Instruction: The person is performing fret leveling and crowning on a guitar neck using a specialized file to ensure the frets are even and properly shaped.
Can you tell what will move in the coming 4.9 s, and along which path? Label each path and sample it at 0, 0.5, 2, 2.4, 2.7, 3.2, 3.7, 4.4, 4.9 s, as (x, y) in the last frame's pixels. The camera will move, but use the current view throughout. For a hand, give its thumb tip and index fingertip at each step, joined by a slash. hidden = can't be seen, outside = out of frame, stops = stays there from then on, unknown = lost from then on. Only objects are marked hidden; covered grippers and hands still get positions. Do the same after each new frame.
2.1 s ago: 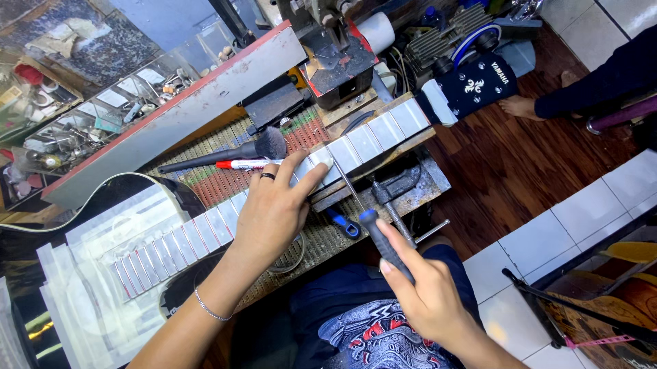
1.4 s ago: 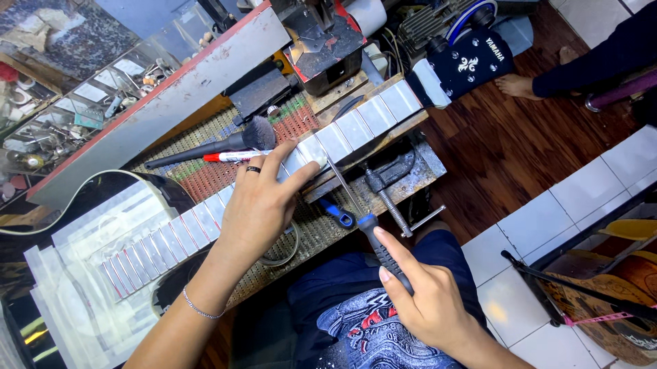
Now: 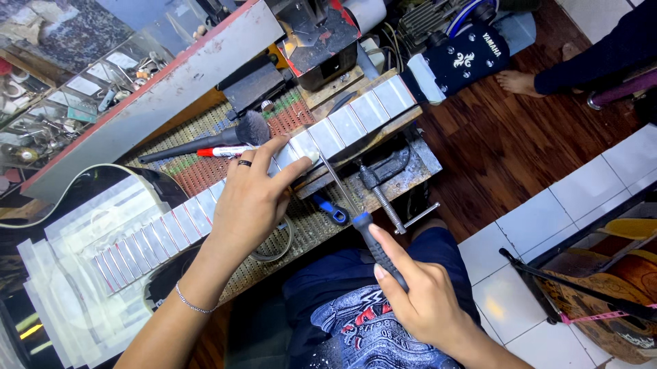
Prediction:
fret file with blue and black handle: (360, 218) (360, 217) (367, 224) (369, 226) (342, 184) (364, 225) (343, 193) (361, 207) (358, 211)
right hand: (382, 271)/(377, 227) (380, 270)/(375, 227) (384, 271)/(382, 231) (385, 272)/(383, 233) (364, 233)/(358, 196) (380, 272)/(377, 237) (360, 239)/(352, 205) (384, 255)/(377, 212) (381, 258)/(372, 214)

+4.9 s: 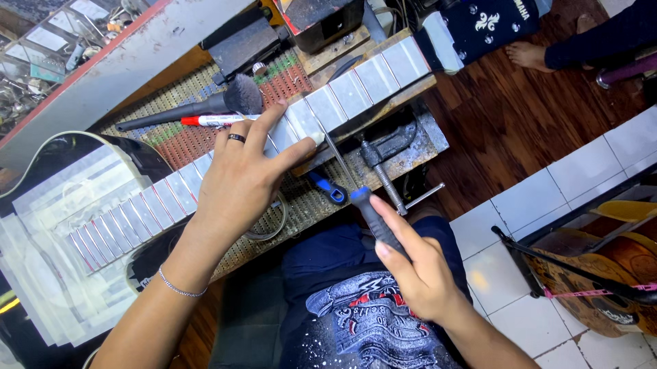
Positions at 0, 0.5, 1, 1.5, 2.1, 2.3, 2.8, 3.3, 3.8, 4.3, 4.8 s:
fret file with blue and black handle: (359, 195) (364, 206) (363, 193) (365, 201) (367, 205) (353, 170) (356, 190) (355, 190) (364, 204) (354, 190) (373, 207)
right hand: (381, 246)/(374, 199) (383, 259)/(377, 214) (397, 235)/(377, 195) (389, 250)/(383, 207) (392, 255)/(384, 212) (382, 218)/(373, 172) (375, 239)/(369, 198) (374, 242)/(368, 200) (387, 251)/(378, 208) (376, 242)/(368, 196) (403, 253)/(393, 211)

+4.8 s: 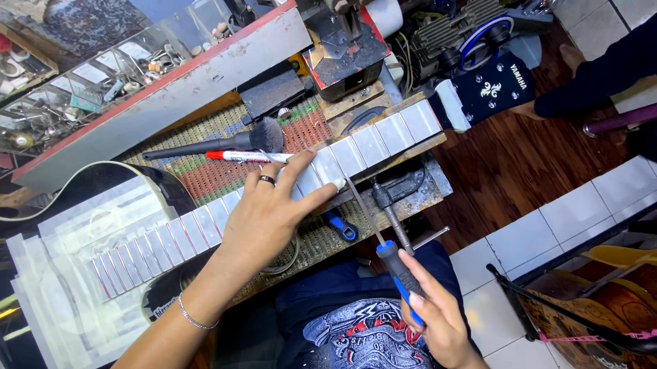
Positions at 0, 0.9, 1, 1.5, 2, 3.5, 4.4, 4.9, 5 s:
fret file with blue and black handle: (385, 247) (380, 252) (371, 240) (377, 240) (366, 218) (375, 205) (377, 217) (373, 229) (360, 202)
left hand: (290, 198)/(329, 185) (285, 200)/(331, 186) (290, 203)/(332, 187) (294, 199)/(329, 182) (301, 197)/(327, 177) (296, 202)/(324, 167) (290, 196)/(323, 175) stops
right hand: (414, 294)/(403, 251) (401, 303)/(393, 261) (384, 291)/(381, 250) (399, 291)/(392, 246) (386, 269)/(377, 225) (407, 248)/(388, 205) (406, 260)/(390, 217) (392, 280)/(383, 234) (378, 246)/(372, 202)

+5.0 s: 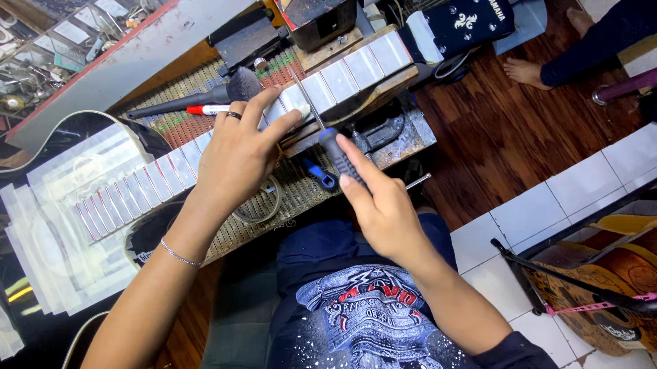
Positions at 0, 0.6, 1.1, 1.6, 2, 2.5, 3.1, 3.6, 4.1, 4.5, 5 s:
fret file with blue and black handle: (327, 135) (323, 119) (349, 172) (350, 143) (345, 184) (347, 183) (346, 186) (325, 153) (319, 147) (333, 161) (333, 161)
left hand: (265, 141)/(295, 114) (270, 144)/(290, 107) (269, 143)/(288, 107) (267, 142)/(282, 100) (263, 145)/(298, 120) (261, 140)/(292, 115) (263, 137)/(283, 106) stops
right hand: (346, 179)/(341, 137) (351, 155)/(335, 122) (383, 210)/(364, 172) (384, 186)/(364, 148) (358, 231)/(353, 200) (359, 226)/(353, 197) (355, 233)/(355, 201) (337, 202)/(335, 164) (334, 197)/(327, 156) (346, 207)/(344, 172) (348, 209)/(345, 171)

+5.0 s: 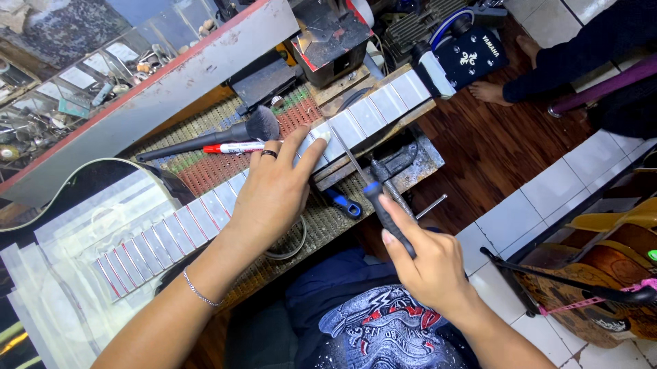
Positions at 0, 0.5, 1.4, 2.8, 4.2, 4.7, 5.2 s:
fret file with blue and black handle: (372, 190) (391, 218) (377, 201) (379, 195) (372, 186) (317, 174) (323, 157)
left hand: (298, 174)/(320, 140) (301, 171)/(321, 139) (299, 172)/(316, 136) (302, 173)/(323, 142) (303, 181)/(308, 123) (319, 160)/(314, 117) (308, 156)/(307, 121)
right hand: (390, 235)/(385, 198) (407, 263)/(405, 231) (395, 249)/(389, 212) (393, 244)/(393, 208) (385, 238)/(389, 199) (335, 227)/(333, 182) (354, 209)/(343, 162)

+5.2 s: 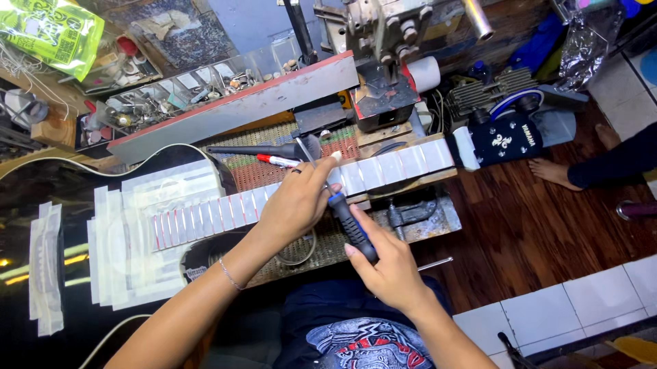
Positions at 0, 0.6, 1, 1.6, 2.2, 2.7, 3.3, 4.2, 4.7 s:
fret file with blue and black handle: (336, 198) (364, 198) (421, 201) (426, 202) (410, 306) (388, 294) (383, 192) (420, 206) (407, 223)
left hand: (328, 191)/(336, 163) (334, 184)/(324, 146) (335, 183)/(320, 146) (337, 183)/(327, 162) (332, 172)/(323, 154) (325, 183)/(319, 166) (326, 179)/(323, 163) (327, 177)/(327, 169) (360, 190)/(359, 173)
right hand: (347, 248)/(350, 207) (399, 239)/(380, 197) (451, 247)/(434, 205) (455, 248)/(438, 208) (447, 334)/(447, 353) (412, 289)/(427, 287) (406, 244)/(394, 251) (434, 258)/(421, 229) (429, 268)/(422, 228)

